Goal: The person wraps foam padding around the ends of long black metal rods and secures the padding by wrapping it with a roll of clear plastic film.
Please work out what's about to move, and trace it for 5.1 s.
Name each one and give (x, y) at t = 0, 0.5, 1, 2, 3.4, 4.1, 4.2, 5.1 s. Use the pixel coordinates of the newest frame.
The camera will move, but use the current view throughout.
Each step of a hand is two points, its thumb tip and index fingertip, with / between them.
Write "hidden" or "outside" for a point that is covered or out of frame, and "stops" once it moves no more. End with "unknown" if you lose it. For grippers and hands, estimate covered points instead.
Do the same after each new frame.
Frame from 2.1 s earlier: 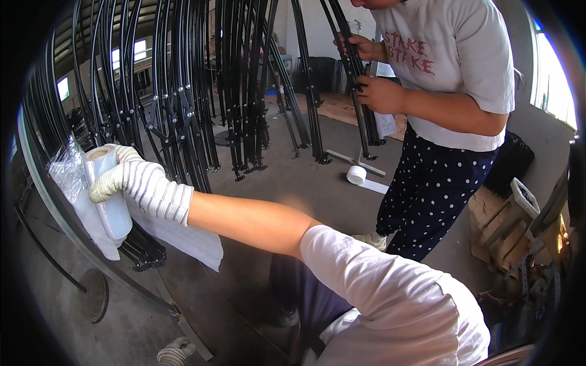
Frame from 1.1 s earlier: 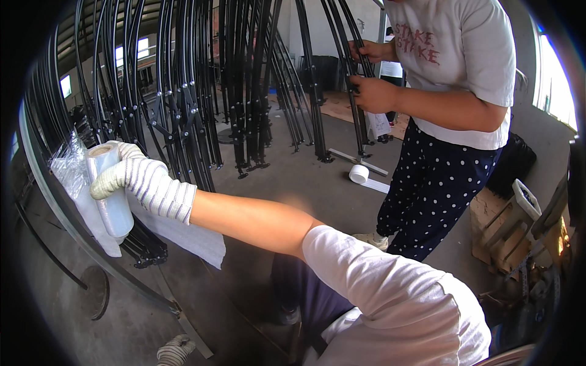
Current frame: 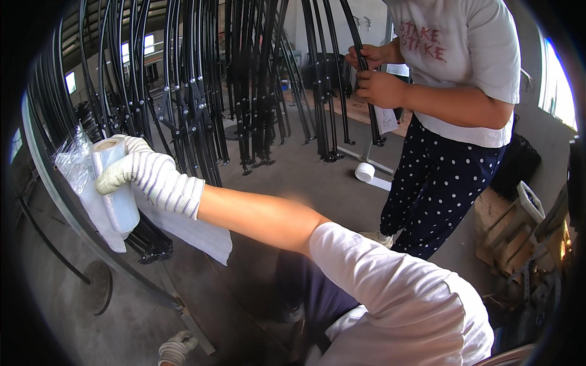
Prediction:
roll of clear plastic film: (116, 186) (117, 187) (118, 189) (118, 189) (118, 189) (118, 187) (115, 190) (130, 172)
left hand: (194, 341)/(188, 334) (196, 341)/(190, 336) (198, 342)/(191, 336) (196, 341)/(190, 336) (197, 341)/(189, 336) (196, 340)/(190, 335) (196, 342)/(187, 337) (93, 180)/(94, 168)
right hand: (105, 195)/(97, 153) (104, 198)/(95, 156) (105, 198)/(97, 154) (105, 196)/(98, 153) (103, 198)/(96, 155) (107, 189)/(98, 152) (104, 191)/(95, 154) (128, 155)/(113, 144)

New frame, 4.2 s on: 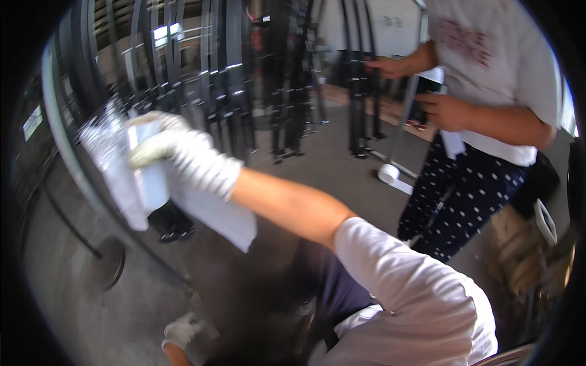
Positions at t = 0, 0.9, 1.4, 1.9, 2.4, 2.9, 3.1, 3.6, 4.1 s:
roll of clear plastic film: (149, 165) (166, 148) (170, 129) (163, 131) (166, 131) (170, 139) (169, 142) (129, 161) (106, 177)
white foam padding strip: (218, 214) (218, 214) (218, 214) (210, 179) (138, 207) (144, 194) (142, 191) (172, 218) hidden
bundle of black metal rods with padded end: (110, 145) (124, 141) (128, 124) (128, 124) (105, 156) (118, 142) (118, 140) (115, 111) (118, 116)
left hand: (204, 324)/(195, 318) (124, 153)/(126, 142) (195, 228)/(159, 218) (246, 218)/(225, 201) (106, 203)/(115, 195) (138, 170)/(150, 160) (140, 168)/(151, 158) (123, 211)/(118, 181) (132, 199)/(136, 175)
right hand: (137, 164)/(130, 127) (167, 131)/(150, 119) (166, 106)/(150, 102) (154, 111)/(140, 104) (169, 104)/(152, 98) (182, 109)/(160, 109) (175, 108)/(154, 104) (110, 186)/(124, 131) (119, 170)/(113, 147)

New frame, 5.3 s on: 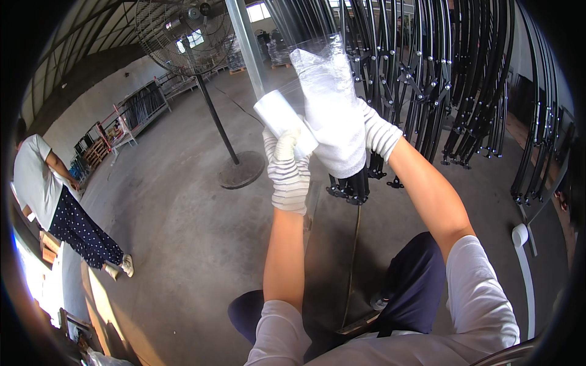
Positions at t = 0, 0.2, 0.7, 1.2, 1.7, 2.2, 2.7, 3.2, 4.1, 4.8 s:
roll of clear plastic film: (285, 124) (286, 122) (287, 126) (313, 113) (345, 98) (342, 97) (356, 122) (368, 129) (273, 155) hidden
white foam padding strip: (339, 145) (340, 144) (340, 146) (339, 149) (325, 149) (324, 140) (320, 135) (315, 135) (336, 147) (336, 147)
bundle of black metal rods with padded end: (326, 86) (328, 84) (326, 81) (314, 79) (303, 78) (304, 79) (301, 78) (306, 82) (325, 98) (325, 98)
left hand: (288, 129)/(280, 113) (289, 127)/(281, 110) (292, 120)/(286, 112) (314, 114)/(330, 112) (288, 118)/(278, 108) (341, 142)/(292, 98) (332, 141)/(287, 100) (326, 142)/(289, 101) (279, 176)/(281, 153) (319, 138)/(311, 126)
right hand: (342, 96)/(329, 99) (347, 96)/(329, 100) (362, 91)/(337, 97) (353, 90)/(356, 83) (338, 111)/(333, 94) (349, 92)/(328, 88) (347, 127)/(351, 114) (374, 119)/(356, 110) (302, 167)/(301, 137) (363, 92)/(341, 94)

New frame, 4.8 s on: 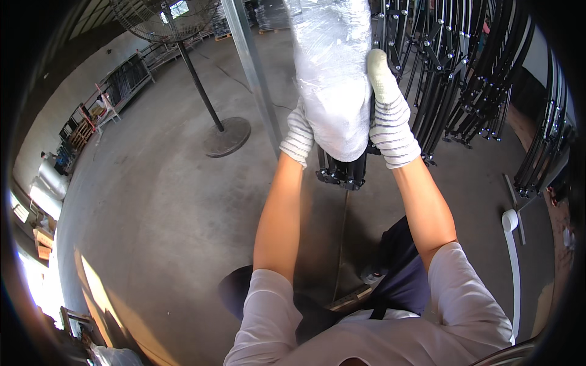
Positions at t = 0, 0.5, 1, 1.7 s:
roll of clear plastic film: hidden hidden (372, 99) (332, 168)
left hand: (314, 103)/(305, 90) (311, 108)/(308, 98) (268, 98)/(302, 89) (314, 117)/(305, 100)
right hand: (374, 53)/(345, 55) (353, 74)/(336, 72) (349, 93)/(358, 90) (324, 185)/(346, 141)

